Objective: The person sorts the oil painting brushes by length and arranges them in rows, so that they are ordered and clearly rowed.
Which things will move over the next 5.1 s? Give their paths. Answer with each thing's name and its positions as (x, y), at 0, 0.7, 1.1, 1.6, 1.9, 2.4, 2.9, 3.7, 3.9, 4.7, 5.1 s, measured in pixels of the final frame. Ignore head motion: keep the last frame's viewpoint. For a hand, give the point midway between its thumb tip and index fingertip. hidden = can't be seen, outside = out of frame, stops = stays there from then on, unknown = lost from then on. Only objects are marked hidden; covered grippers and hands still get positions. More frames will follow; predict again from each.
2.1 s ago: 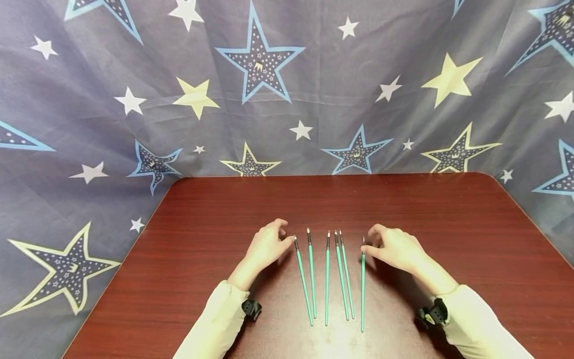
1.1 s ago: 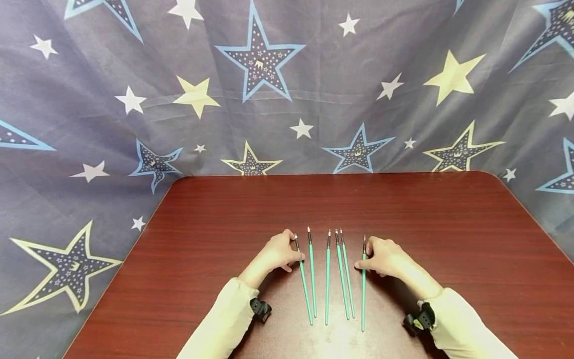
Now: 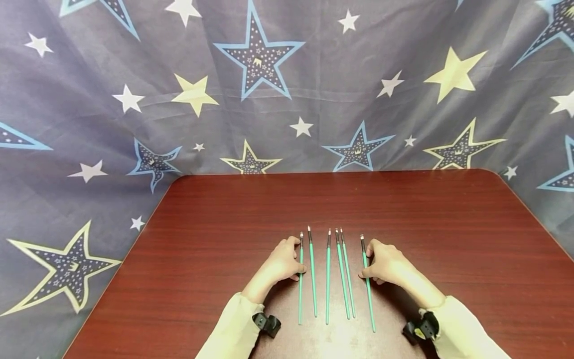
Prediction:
teal paintbrush: (369, 283) (369, 283) (371, 282) (371, 282) (376, 279) (384, 268) (391, 259) (401, 251) (405, 247) (417, 232) (427, 224)
right hand: (358, 266) (357, 266) (359, 267) (359, 267) (363, 268) (369, 259) (376, 247) (386, 234) (391, 230) (404, 218) (414, 212)

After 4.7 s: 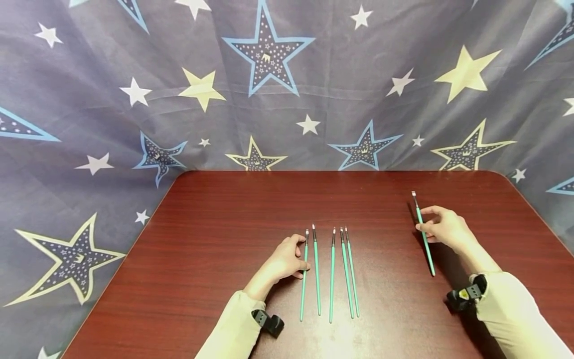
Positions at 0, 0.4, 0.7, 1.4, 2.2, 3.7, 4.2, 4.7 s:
teal paintbrush: (423, 233) (434, 226) (441, 223) (447, 219) (453, 217) stops
right hand: (411, 219) (421, 213) (428, 211) (434, 207) (440, 206) (441, 206) (428, 205) (409, 211)

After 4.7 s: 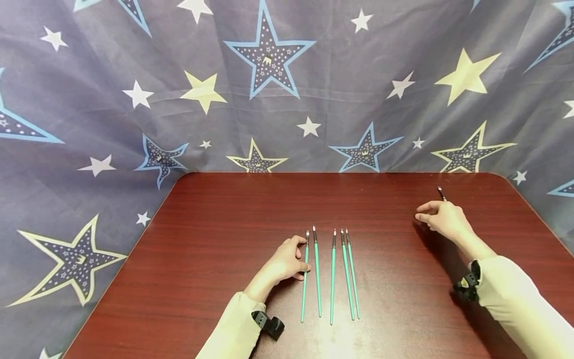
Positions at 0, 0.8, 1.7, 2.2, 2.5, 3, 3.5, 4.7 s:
thin teal paintbrush: (353, 274) (353, 274) (353, 274) (353, 274) (354, 273) (358, 273) (358, 272) (358, 250)
right hand: (410, 213) (376, 227) (350, 252) (346, 255) (344, 255) (344, 255) (346, 254) (348, 234)

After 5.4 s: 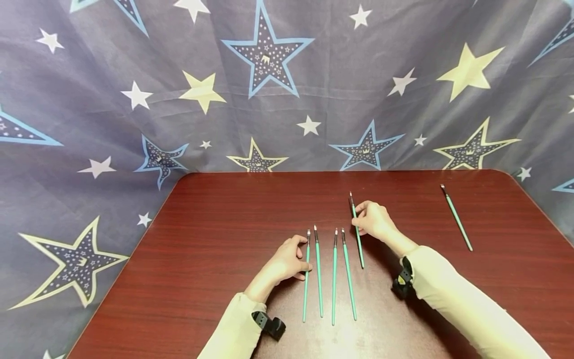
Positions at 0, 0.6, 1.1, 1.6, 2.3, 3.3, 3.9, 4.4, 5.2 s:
thin teal paintbrush: (357, 230) (353, 216) stops
right hand: (349, 216) (346, 203) (345, 201) (343, 201) (344, 203) (346, 205) (346, 216) (344, 236) (339, 252)

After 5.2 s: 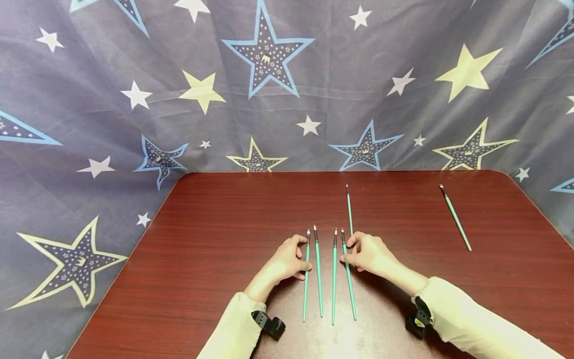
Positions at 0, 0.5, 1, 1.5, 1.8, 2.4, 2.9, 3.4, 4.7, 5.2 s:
teal paintbrush: (349, 274) (349, 274) (350, 274) (352, 274) (352, 274) (353, 274) (361, 267) (372, 255) (413, 229) (426, 221)
right hand: (339, 252) (338, 255) (338, 256) (339, 255) (340, 256) (340, 255) (348, 247) (359, 236) (402, 213) (414, 205)

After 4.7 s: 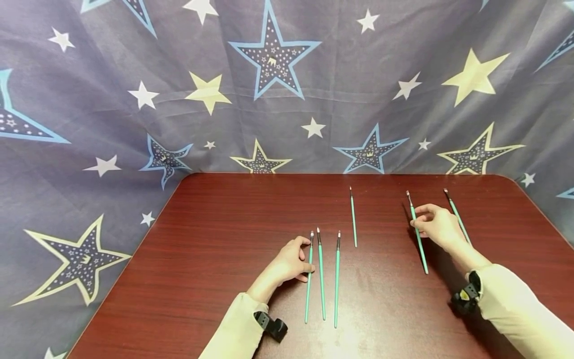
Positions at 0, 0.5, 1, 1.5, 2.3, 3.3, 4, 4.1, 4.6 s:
teal paintbrush: (417, 232) (430, 225) (439, 219) (447, 219) stops
right hand: (406, 216) (419, 209) (428, 205) (433, 205) (437, 206) (431, 205) (394, 218) (388, 220) (364, 237)

